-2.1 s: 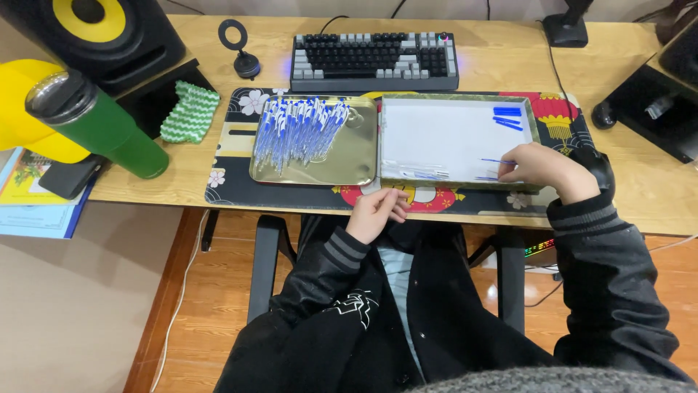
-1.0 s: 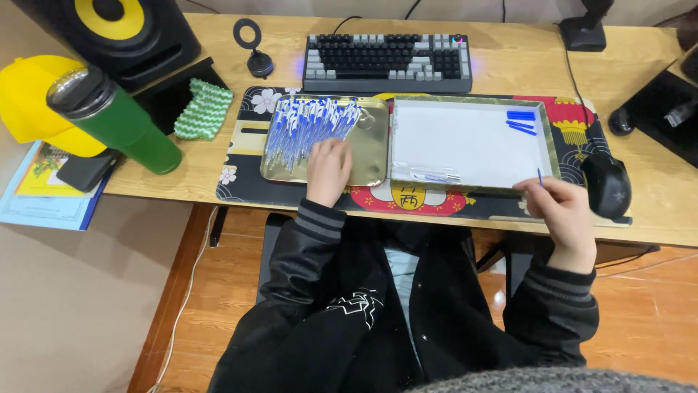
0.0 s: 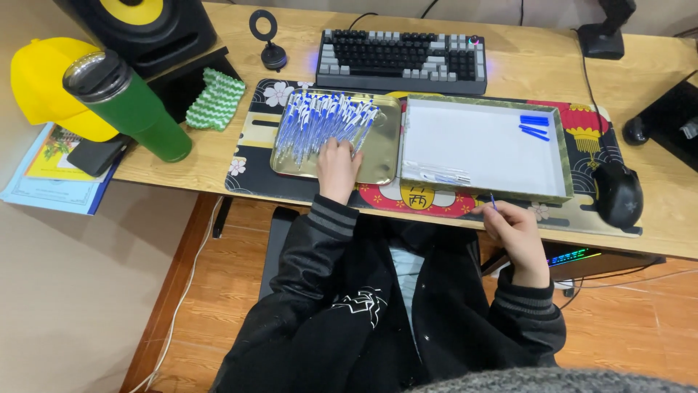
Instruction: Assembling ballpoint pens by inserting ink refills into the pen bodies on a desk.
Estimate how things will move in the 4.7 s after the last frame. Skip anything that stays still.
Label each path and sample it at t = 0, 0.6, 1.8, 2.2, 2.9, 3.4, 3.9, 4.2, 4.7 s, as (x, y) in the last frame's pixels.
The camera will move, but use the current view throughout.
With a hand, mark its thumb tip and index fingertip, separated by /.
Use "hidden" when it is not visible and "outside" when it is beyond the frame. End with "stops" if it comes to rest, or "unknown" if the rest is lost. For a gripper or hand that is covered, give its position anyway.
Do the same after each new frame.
thin blue ink refill: (493, 202) (504, 199) (458, 210) (461, 207) (453, 223) (442, 224) (458, 216) (470, 208) (492, 197)
clear pen barrel with white label: (359, 135) (452, 183) (421, 200) (416, 200) (423, 201) (417, 194) (425, 201) (430, 215) (435, 211)
blue pen plug: (373, 111) (490, 167) (426, 177) (419, 175) (410, 174) (404, 173) (417, 187) (426, 195) (452, 202)
left hand: (358, 155)/(349, 155) (412, 196)/(414, 192) (419, 198)/(425, 191) (415, 194)/(421, 188) (423, 197)/(422, 187) (418, 196)/(415, 185) (425, 205)/(419, 191) (431, 215)/(427, 205) (437, 223)/(431, 209)
right hand: (488, 208)/(476, 212) (495, 203)/(488, 183) (446, 203)/(429, 206) (455, 200)/(435, 203) (434, 208)/(428, 196) (427, 209)/(424, 196) (438, 205)/(428, 200) (455, 201)/(437, 204) (475, 198)/(459, 195)

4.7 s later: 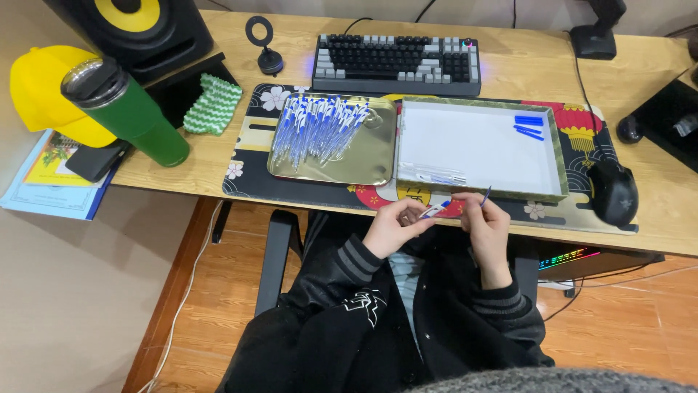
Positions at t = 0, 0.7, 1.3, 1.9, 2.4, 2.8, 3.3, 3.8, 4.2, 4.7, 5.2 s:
thin blue ink refill: (485, 198) (478, 212) (500, 218) (478, 222) (487, 217) (452, 217) (535, 128) (520, 127) (517, 127) (520, 126) (430, 243)
clear pen barrel with white label: (430, 213) (428, 219) (417, 219) (414, 224) (410, 220) (403, 216) (404, 213) (405, 214) (407, 213) (396, 221) (385, 228)
blue pen plug: (446, 204) (447, 211) (453, 213) (441, 222) (441, 212) (428, 207) (520, 135) (528, 127) (526, 132) stops
left hand: (432, 224)/(426, 211) (433, 225)/(433, 215) (436, 226)/(437, 214) (434, 228)/(434, 222) (431, 216)/(433, 214) (429, 213)/(429, 207) (424, 209)/(427, 203) (424, 212)/(428, 205) (425, 212)/(429, 207) (411, 208)/(433, 215) (376, 199)/(410, 178)
right hand: (469, 199)/(454, 196) (444, 212)/(444, 207) (463, 207)/(457, 204) (445, 212)/(441, 210) (451, 206)/(449, 203) (433, 218)/(434, 206) (528, 141)/(527, 138) (539, 131)/(544, 136) (536, 129)/(540, 132) (507, 134)/(519, 137) (417, 246)/(407, 247)

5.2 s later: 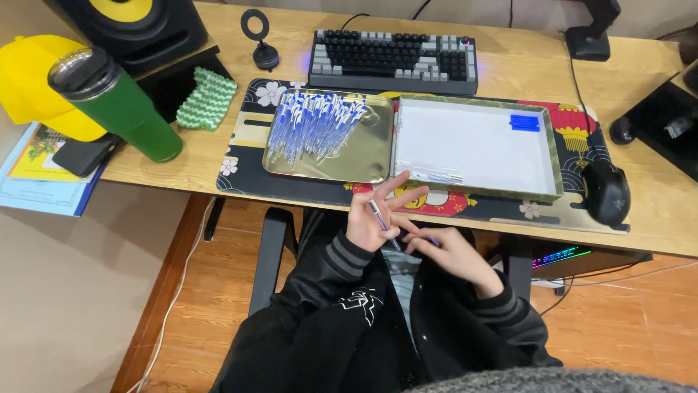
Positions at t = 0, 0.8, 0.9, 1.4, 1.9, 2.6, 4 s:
thin blue ink refill: (428, 239) (516, 206) (518, 205) (472, 193) (456, 169) (439, 144) (479, 123)
clear pen barrel with white label: (383, 224) (445, 206) (449, 200) (443, 171) (483, 118) (433, 158) (439, 163)
thin blue ink refill: (383, 224) (442, 206) (447, 202) (435, 182) (431, 184) (429, 181) (426, 176)
left hand: (373, 194)/(408, 173) (411, 217)/(424, 209) (417, 214)/(423, 209) (419, 210)/(422, 200) (416, 207)/(420, 201) (415, 206)/(420, 202) (413, 201)/(416, 197)
right hand: (415, 241)/(404, 242) (476, 197)/(473, 191) (478, 192)/(475, 185) (437, 178)/(429, 171) (485, 125)/(475, 119) (435, 155)/(438, 150) (458, 137)/(455, 133)

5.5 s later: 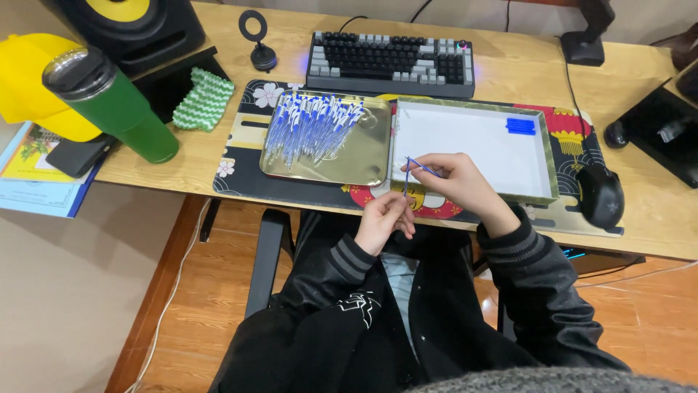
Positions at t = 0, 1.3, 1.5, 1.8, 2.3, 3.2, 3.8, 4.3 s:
thin blue ink refill: (425, 168) (509, 175) (511, 174) (513, 168) (505, 170) (492, 211) (451, 223) (473, 213)
thin blue ink refill: (406, 181) (496, 190) (508, 191) stops
clear pen barrel with white label: hidden hidden hidden hidden (354, 135) (428, 186) (430, 227) (423, 214)
blue pen plug: hidden hidden hidden hidden (369, 114) (467, 176) (450, 222) (437, 204)
left hand: (404, 198)/(414, 201) (408, 200)/(421, 202) (402, 194)/(415, 195) (356, 157)/(360, 150) (337, 153)/(336, 151) (390, 197)/(392, 193) (429, 234)/(438, 235) (424, 223)/(423, 211)
right hand: (412, 172)/(401, 165) (501, 181)/(521, 197) (504, 179)/(522, 195) (506, 173)/(518, 186) (496, 173)/(492, 184) (482, 213)/(474, 197) (432, 220)/(426, 211) (477, 203)/(443, 206)

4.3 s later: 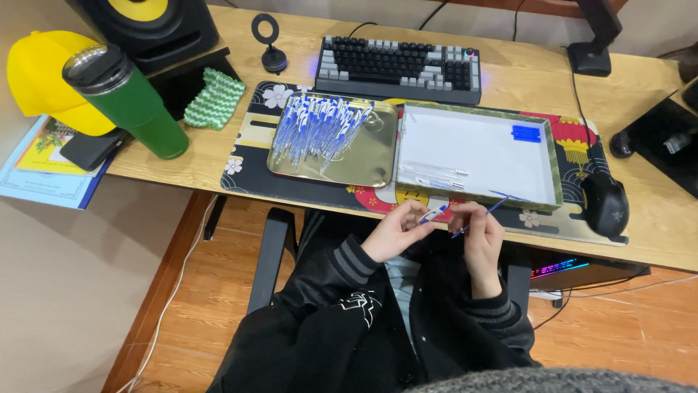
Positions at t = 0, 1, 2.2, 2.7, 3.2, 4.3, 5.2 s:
thin blue ink refill: (480, 216) (450, 233) (485, 214) (470, 223) (494, 220) (512, 132) (507, 131)
clear pen barrel with white label: (430, 216) (416, 204) (421, 218) (428, 220) (432, 223) stops
blue pen plug: (444, 207) (404, 187) (421, 203) (439, 213) (451, 214) (521, 136) (523, 138)
left hand: (430, 226)/(430, 214) (419, 209)/(417, 196) (429, 223)/(424, 209) (435, 231)/(425, 220) (435, 234)/(429, 221) (434, 230)/(436, 224) (431, 225)/(437, 212)
right hand: (484, 206)/(450, 209) (429, 216)/(423, 205) (476, 204)/(449, 210) (436, 216)/(434, 208) (456, 210)/(453, 206) (534, 132)/(531, 131) (493, 132)/(492, 126)

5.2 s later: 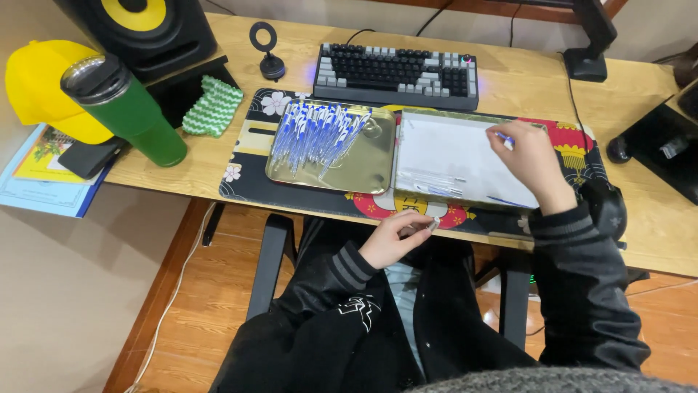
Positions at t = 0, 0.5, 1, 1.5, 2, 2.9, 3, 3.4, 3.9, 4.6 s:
thin blue ink refill: (503, 138) (439, 234) (480, 208) (477, 172) (458, 173) (430, 128) (417, 151) (450, 164) (506, 178) (512, 189)
clear pen barrel with white label: (430, 225) (414, 226) (428, 200) (448, 146) (438, 146) (417, 114) (398, 136) (437, 145) (499, 175) (497, 182)
thin blue ink refill: hidden (414, 226) (426, 200) (422, 186) (413, 186) (391, 171) (388, 170) (430, 159) (504, 187) (510, 201)
left hand: (428, 232)/(433, 219) (409, 216)/(408, 193) (397, 199)/(398, 190) (408, 211)/(410, 202) (404, 207)/(409, 199) (392, 196)/(398, 191) (390, 195)/(397, 191) (390, 198)/(400, 191) (396, 201)/(406, 198) (399, 201)/(409, 198)
right hand: (489, 138)/(487, 133) (416, 236)/(419, 234) (427, 209)/(425, 195) (432, 166)/(433, 157) (425, 173)/(420, 166) (408, 134)/(405, 134) (395, 153)/(393, 159) (428, 168)/(422, 159) (508, 190)/(512, 193) (499, 200)/(534, 202)

